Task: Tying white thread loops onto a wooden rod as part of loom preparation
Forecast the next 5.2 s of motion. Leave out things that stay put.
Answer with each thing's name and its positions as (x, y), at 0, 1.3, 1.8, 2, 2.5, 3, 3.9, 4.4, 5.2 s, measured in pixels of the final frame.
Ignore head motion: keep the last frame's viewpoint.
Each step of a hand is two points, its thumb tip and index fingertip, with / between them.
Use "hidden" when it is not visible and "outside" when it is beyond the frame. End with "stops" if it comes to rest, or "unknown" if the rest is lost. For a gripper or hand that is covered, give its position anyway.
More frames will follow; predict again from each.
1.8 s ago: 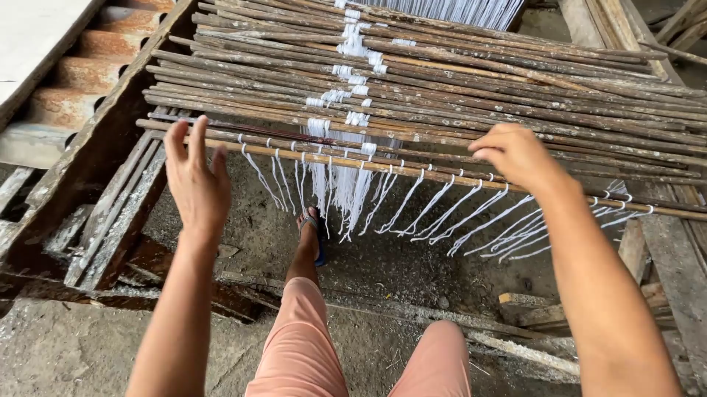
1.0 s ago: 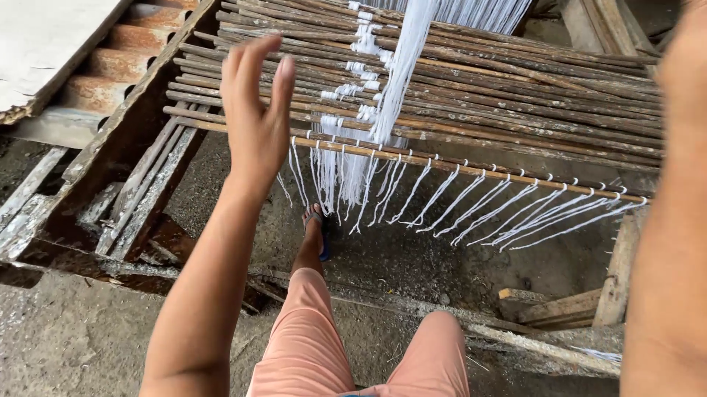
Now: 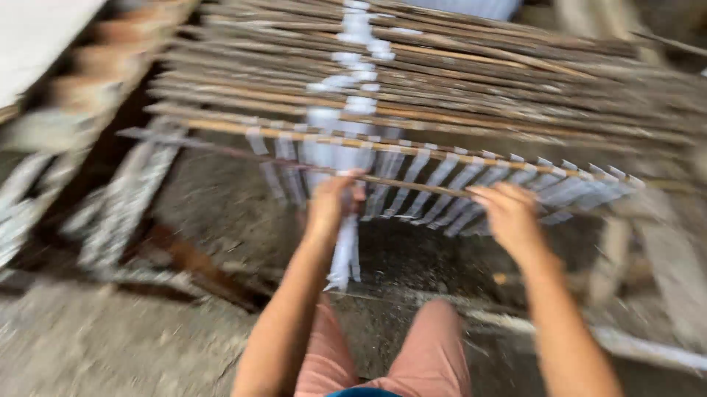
thin dark reddish rod: (387, 182) (394, 184) (394, 184) (394, 184) (391, 180) (390, 175) (387, 170) (399, 175) (399, 175)
bundle of white thread loops: (347, 232) (357, 200) (357, 200) (357, 200) (357, 200) (361, 187) (375, 190) (370, 189) (351, 187)
right hand: (483, 200)/(474, 191) (646, 187)/(651, 180) (639, 184)/(643, 177) (631, 183)/(635, 175) (577, 192)/(572, 188) (549, 190)/(547, 197) (539, 186)/(537, 184) (371, 183)/(371, 178) (361, 190)/(364, 179)

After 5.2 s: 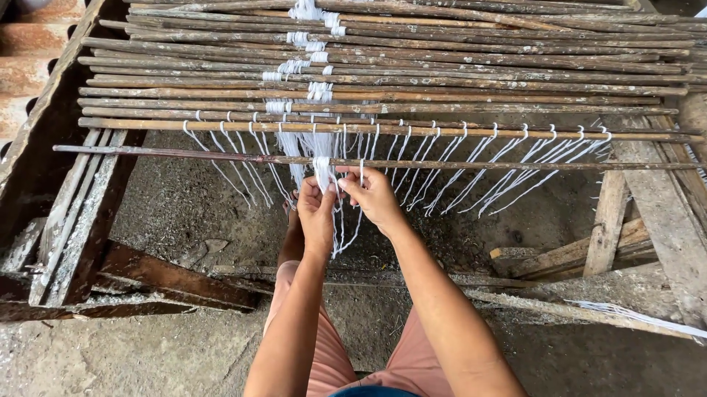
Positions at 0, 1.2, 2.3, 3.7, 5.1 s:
bundle of white thread loops: (324, 185) (314, 183) (308, 182) (312, 181) (306, 179)
white thread loop: (360, 210) (359, 209) (361, 217) (365, 191) (366, 197)
left hand: (332, 184)/(327, 182) (326, 181)/(321, 179) (326, 181)/(317, 181) (333, 180)/(331, 175) (315, 188)/(320, 186)
right hand: (339, 184)/(341, 171) (341, 169)/(337, 169) (344, 178)/(337, 173) (338, 180)/(340, 174) unknown

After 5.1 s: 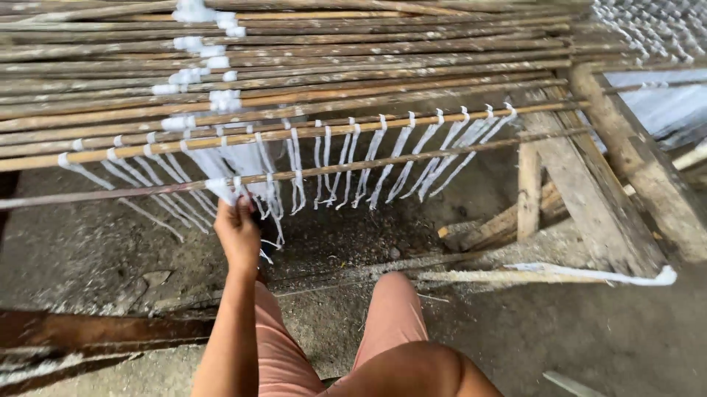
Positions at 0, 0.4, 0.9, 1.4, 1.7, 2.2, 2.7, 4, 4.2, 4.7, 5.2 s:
bundle of white thread loops: (226, 193) (226, 193) (221, 194) (217, 195) (219, 196) (225, 194) (227, 198) (218, 198) (212, 193) (205, 202) (204, 204)
white thread loop: (299, 187) (299, 187) (337, 245) (478, 205) (479, 203) (480, 172) stops
white thread loop: (274, 207) (274, 207) (322, 221) (464, 180) (452, 183) (461, 174) stops
white thread loop: hidden hidden hidden hidden hidden hidden hidden (249, 213) (251, 224) (412, 224) (432, 215)
white thread loop: hidden hidden hidden hidden hidden hidden hidden (223, 219) (235, 221) (379, 202) (410, 193)
left hand: (244, 199)/(249, 196) (242, 199)/(250, 202) (237, 201)/(246, 203) (233, 201)/(242, 213) (234, 200)/(244, 213) (244, 203)/(242, 191) (236, 201)/(242, 203) (230, 196)/(229, 206) (218, 194)/(220, 203) stops

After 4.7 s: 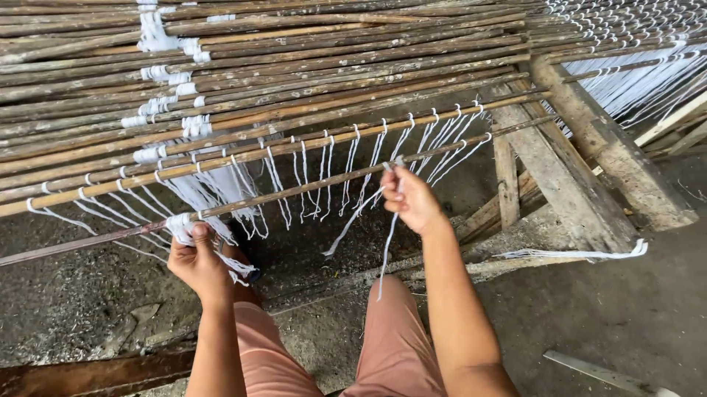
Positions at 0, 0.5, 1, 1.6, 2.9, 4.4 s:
bundle of white thread loops: (186, 229) (185, 232) (199, 227) stops
white thread loop: (391, 229) (409, 218) (406, 186) stops
white thread loop: (357, 212) (385, 199) (386, 193) stops
white thread loop: hidden hidden hidden (249, 241) (249, 232) (265, 235)
left hand: (200, 220)/(207, 231) (199, 220)/(206, 231) (200, 223)/(212, 223) (204, 225)/(215, 229) (205, 229)/(214, 233) (237, 227)/(229, 224)
right hand: (395, 165)/(384, 177) (431, 156)/(408, 174) (311, 280)/(320, 280) (207, 222)/(209, 212) (211, 223)/(213, 217) (246, 201)/(240, 214)

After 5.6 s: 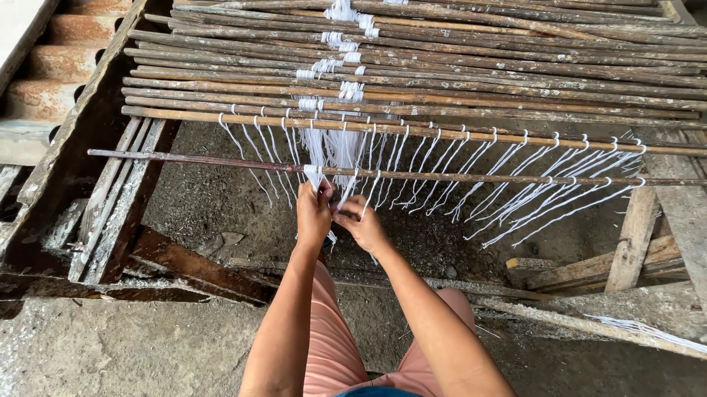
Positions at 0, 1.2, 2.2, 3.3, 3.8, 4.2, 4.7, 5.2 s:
white thread loop: (369, 198) (362, 205) (481, 226) (482, 196) stops
white thread loop: (346, 195) (336, 205) (449, 208) (460, 196) (446, 196) stops
left hand: (329, 189)/(330, 192) (311, 194)/(317, 198) (315, 189)/(317, 194) (320, 192)/(320, 194) (331, 189)/(327, 185) (308, 180)/(316, 184) (311, 173)/(319, 179) (326, 179)/(331, 182)
right hand: (333, 218)/(335, 204) (350, 211)/(350, 191) (492, 181)/(474, 189) (489, 189)/(455, 205) (370, 278)/(379, 289) (314, 181)/(319, 176) (355, 168)/(353, 162) (345, 226)/(339, 221)

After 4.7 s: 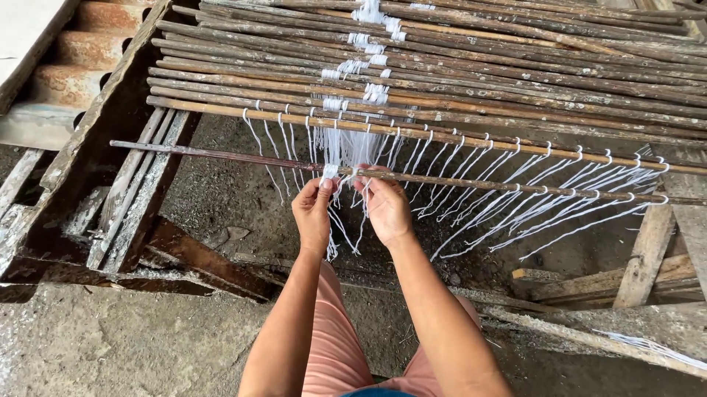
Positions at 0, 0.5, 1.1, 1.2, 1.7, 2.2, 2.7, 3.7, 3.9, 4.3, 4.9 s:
white thread loop: (363, 210) (371, 206) (369, 221) (378, 217) (390, 231) (461, 235) (449, 237) (459, 218) stops
white thread loop: hidden hidden hidden hidden (377, 203) (441, 210) (444, 207) (438, 209) stops
left hand: (327, 178)/(335, 184) (342, 185)/(346, 188) (351, 188)/(349, 187) (346, 181)/(345, 184) (343, 199)/(340, 188) (323, 186)/(343, 190) (326, 187)/(345, 195) (320, 189)/(327, 187) stops
right hand: (372, 175)/(369, 169) (356, 232)/(349, 226) (361, 213)/(356, 203) (386, 198)/(373, 198) (375, 188)/(367, 191) (462, 192)/(449, 200) (479, 181)/(449, 196) (392, 299)/(406, 295) (358, 222)/(356, 224) (333, 188)/(333, 184) (342, 185)/(342, 179)

